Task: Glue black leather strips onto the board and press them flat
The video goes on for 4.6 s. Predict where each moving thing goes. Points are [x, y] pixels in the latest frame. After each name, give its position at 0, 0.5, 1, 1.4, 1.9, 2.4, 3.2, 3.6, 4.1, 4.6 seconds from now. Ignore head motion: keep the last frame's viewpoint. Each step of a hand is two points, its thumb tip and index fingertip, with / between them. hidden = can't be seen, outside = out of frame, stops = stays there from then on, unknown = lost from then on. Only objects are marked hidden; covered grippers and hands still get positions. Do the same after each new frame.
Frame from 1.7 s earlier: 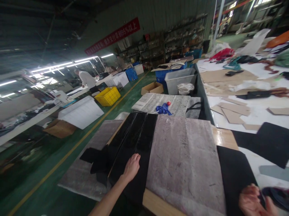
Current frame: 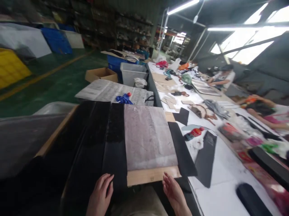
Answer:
stack of black leather strips: [181, 147] [181, 147] [183, 148] [184, 149] [186, 147] [191, 146] [207, 150] [203, 150] [203, 152] [183, 150]
left hand: [111, 182]/[114, 176] [136, 178]/[135, 175] [165, 175]/[165, 176] [174, 171]/[176, 172] [177, 175]/[179, 176] [182, 163]/[181, 159] [200, 151]/[196, 145] [198, 151]/[192, 145] [201, 151]/[194, 148] [187, 145]/[183, 143]
right hand: [165, 173]/[165, 173] [191, 164]/[193, 165] [187, 164]/[192, 167] [189, 168]/[193, 172] [194, 169]/[196, 170] [202, 161]/[200, 164] [216, 153]/[208, 149] [211, 154]/[200, 150] [211, 156]/[203, 154] [197, 162]/[195, 164]

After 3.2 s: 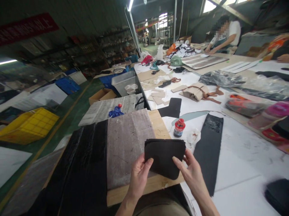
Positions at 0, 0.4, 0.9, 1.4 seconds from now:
stack of black leather strips: [164, 155] [161, 156] [159, 158] [139, 161]
left hand: [152, 159]/[154, 151] [151, 159]/[152, 150] [151, 160]/[151, 155] [123, 159]/[119, 157]
right hand: [175, 157]/[176, 149] [167, 159]/[163, 155] [165, 164]/[162, 160] [174, 167]/[176, 169]

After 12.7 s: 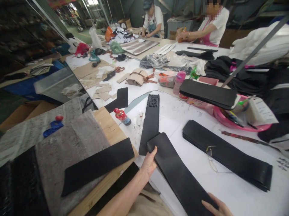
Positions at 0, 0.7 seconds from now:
stack of black leather strips: [180, 174] [174, 171]
left hand: [156, 145]/[156, 143] [152, 149]/[151, 146]
right hand: [203, 197]/[201, 193] [210, 211]/outside

